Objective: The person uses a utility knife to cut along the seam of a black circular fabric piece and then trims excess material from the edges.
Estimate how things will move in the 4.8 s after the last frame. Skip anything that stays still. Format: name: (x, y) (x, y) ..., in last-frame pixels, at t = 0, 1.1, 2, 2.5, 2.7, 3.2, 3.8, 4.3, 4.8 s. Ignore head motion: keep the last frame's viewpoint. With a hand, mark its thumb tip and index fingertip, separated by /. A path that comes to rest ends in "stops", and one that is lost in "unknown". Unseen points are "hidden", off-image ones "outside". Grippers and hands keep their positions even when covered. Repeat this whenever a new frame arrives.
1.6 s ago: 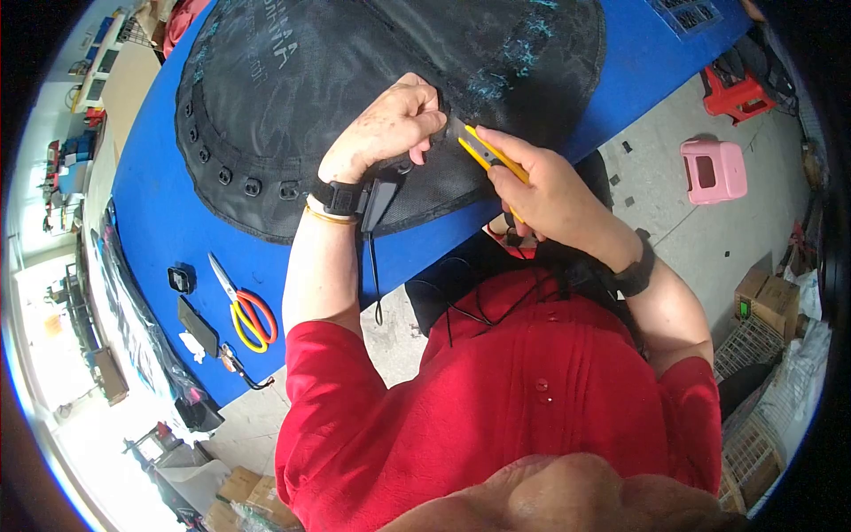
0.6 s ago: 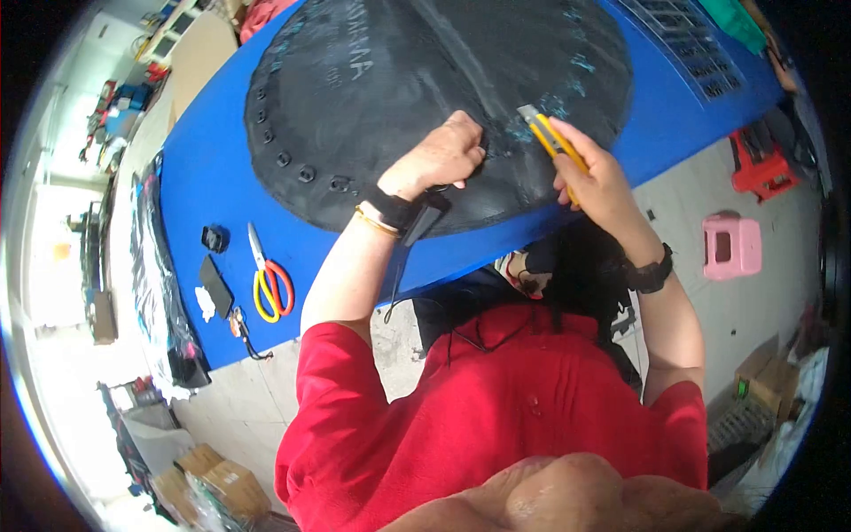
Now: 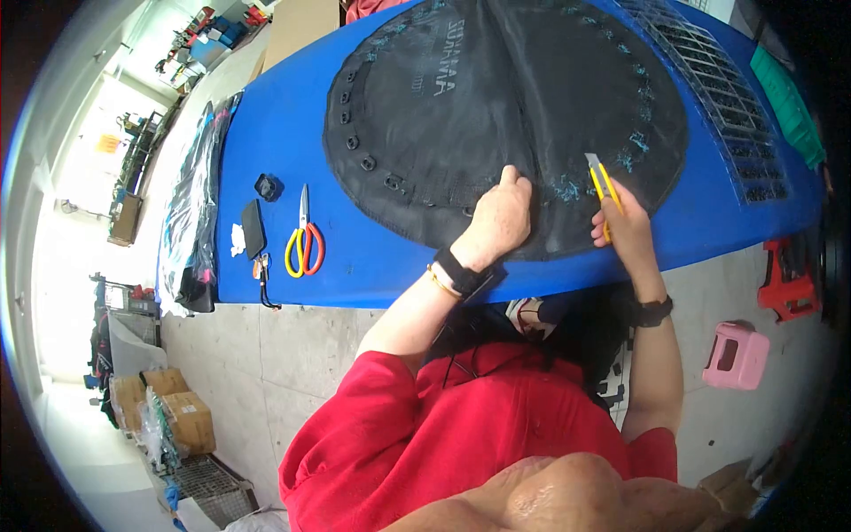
yellow utility knife: (605, 190) (601, 197) (600, 194) (599, 195) (600, 192) (599, 192) (598, 207) (593, 213) (546, 234)
black circular fabric mat: (505, 106) (464, 103) (459, 117) (458, 123) (457, 124) (455, 122) (472, 139) (485, 148) (485, 154)
left hand: (516, 206)/(518, 197) (518, 220)/(511, 213) (520, 220)/(510, 216) (525, 219)/(510, 213) (525, 213)/(512, 213) (521, 213)/(513, 215) (510, 214)/(502, 218) stops
right hand: (605, 198)/(604, 179) (605, 205)/(600, 192) (603, 198)/(598, 190) (600, 198)/(595, 190) (601, 196)/(596, 188) (602, 196)/(598, 190) (597, 212)/(600, 195) (593, 220)/(596, 197) (546, 252)/(550, 224)

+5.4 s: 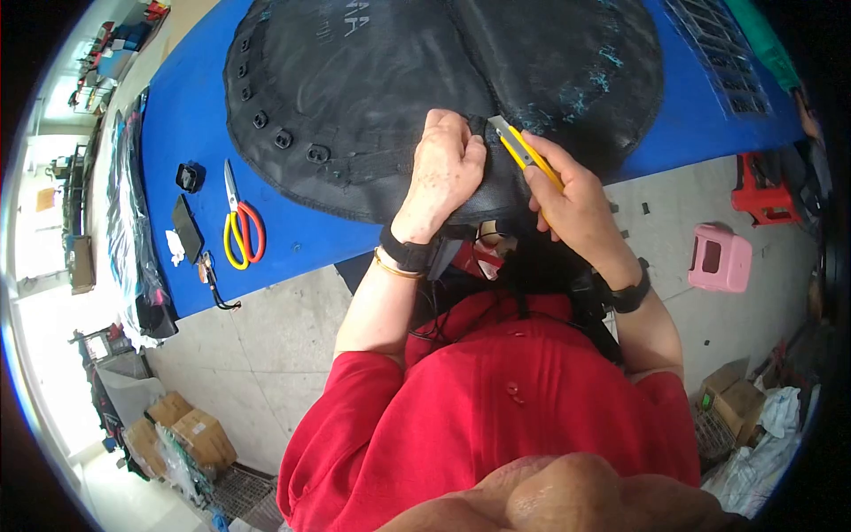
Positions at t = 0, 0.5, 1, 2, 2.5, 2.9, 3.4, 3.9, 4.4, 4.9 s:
yellow utility knife: (527, 156) (530, 169) (531, 169) (525, 154) (528, 183) (528, 185) (529, 152) (524, 155) (531, 188) (533, 182)
left hand: (475, 138)/(465, 133) (477, 135)/(465, 133) (478, 122)/(474, 116) (478, 122)/(470, 124) (481, 120)/(473, 119) (481, 117)/(478, 121) (477, 119)/(472, 123) (476, 119)/(471, 123) (485, 121)/(480, 123) (478, 122)/(472, 123)
right hand: (528, 173)/(523, 140) (534, 187)/(527, 157) (533, 188)/(528, 158) (528, 171)/(521, 141) (534, 197)/(524, 170) (533, 200)/(524, 170) (535, 168)/(531, 137) (526, 178)/(520, 151) (535, 203)/(528, 172) (539, 201)/(531, 171)

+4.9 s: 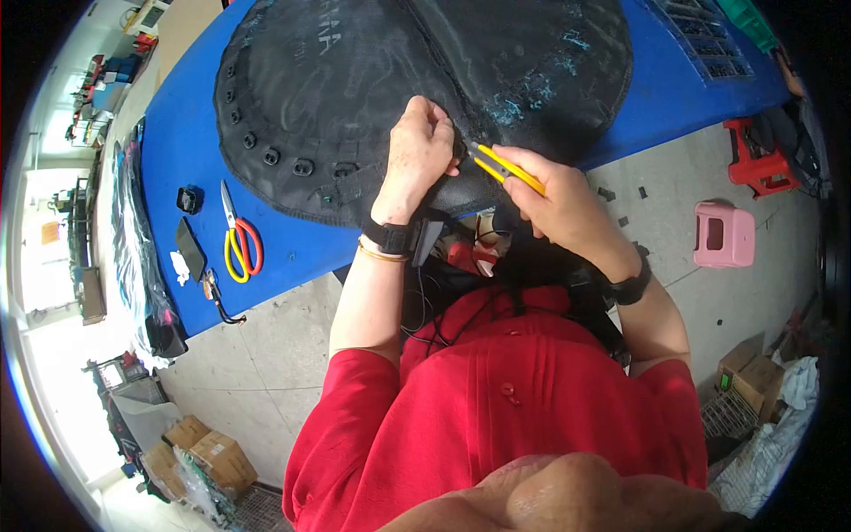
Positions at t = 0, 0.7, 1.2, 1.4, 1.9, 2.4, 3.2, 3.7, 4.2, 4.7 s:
yellow utility knife: (504, 168) (490, 143) (497, 164) (498, 173) (502, 164) (485, 141) (500, 170) (500, 168) (482, 141) (492, 160)
left hand: (447, 119)/(442, 121) (447, 119)/(442, 120) (446, 119)/(443, 120) (451, 118)/(449, 120) (442, 124)/(437, 125) (443, 122)/(436, 125) (442, 115)/(435, 116) (440, 125)/(434, 131) stops
right hand: (510, 185)/(501, 158) (494, 157)/(487, 127) (502, 181)/(494, 151) (503, 188)/(495, 155) (509, 180)/(500, 148) (491, 157)/(482, 124) (507, 184)/(492, 149) (508, 184)/(495, 152) (489, 155)/(478, 123) (500, 173)/(485, 140)

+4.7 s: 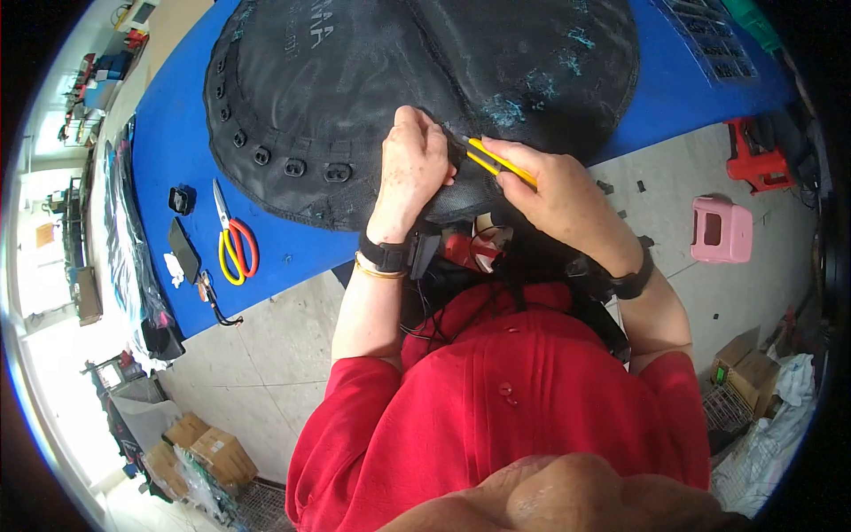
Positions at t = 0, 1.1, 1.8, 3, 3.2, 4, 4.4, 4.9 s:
yellow utility knife: (496, 161) (497, 148) (501, 166) (478, 144) (477, 146) (540, 122) (562, 102) (563, 101)
black circular fabric mat: (411, 72) (412, 75) (413, 74) (409, 78) (409, 79) (411, 75) (405, 82) (394, 102)
right hand: (505, 175)/(489, 141) (504, 165)/(493, 128) (510, 181)/(491, 147) (489, 159)/(475, 124) (489, 160)/(474, 126) (551, 141)/(547, 102) (568, 107)/(558, 101) (565, 106)/(557, 99)

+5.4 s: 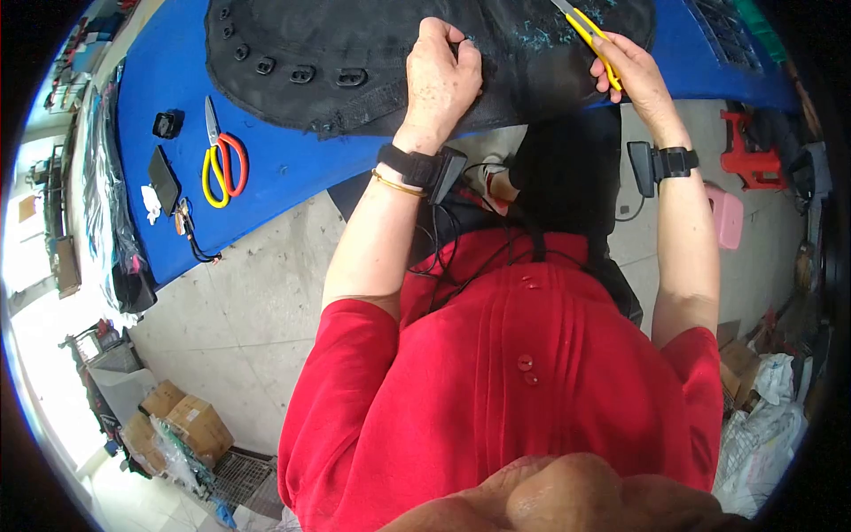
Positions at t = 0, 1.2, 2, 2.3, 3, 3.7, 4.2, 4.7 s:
yellow utility knife: (590, 35) (592, 39) (590, 38) (591, 36) (521, 50) (530, 63) (546, 83) (542, 82)
black circular fabric mat: (429, 21) outside outside stops
left hand: (465, 41)/(453, 38) (461, 45)/(463, 40) (474, 52)/(463, 37) (473, 47)/(462, 39) (460, 41)/(449, 44) (459, 44)/(449, 45) (491, 52)/(461, 42) (463, 60)/(454, 44)
right hand: (595, 39)/(586, 37) (598, 40)/(584, 40) (599, 37)/(588, 40) (599, 38)/(590, 30) (531, 69)/(518, 32) (539, 77)/(519, 48) (553, 96)/(535, 63) (553, 96)/(537, 65)

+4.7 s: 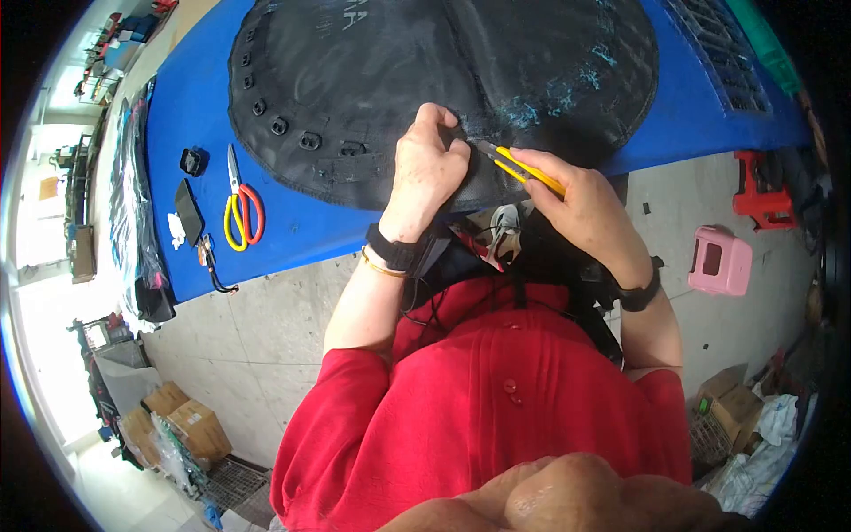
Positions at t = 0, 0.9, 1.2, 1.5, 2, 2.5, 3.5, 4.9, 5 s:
yellow utility knife: (521, 169) (522, 158) (510, 144) (505, 143) (515, 156) (519, 167) (497, 141) (515, 160) (510, 155)
black circular fabric mat: (439, 59) (443, 69) (440, 72) (436, 74) (434, 71) (430, 66) (425, 69) (436, 71) (434, 71)
left hand: (455, 138)/(447, 123) (454, 129)/(440, 129) (449, 130)/(434, 131) (448, 131)/(434, 131) (449, 130)/(434, 131) (452, 126)/(441, 129) (444, 128)/(432, 131) (450, 141)/(440, 129) (451, 142)/(439, 130)
right hand: (531, 182)/(517, 151) (532, 172)/(517, 138) (517, 162)/(504, 126) (509, 158)/(497, 125) (521, 171)/(505, 139) (525, 181)/(509, 148) (503, 153)/(487, 125) (521, 176)/(511, 142) (517, 170)/(507, 135)

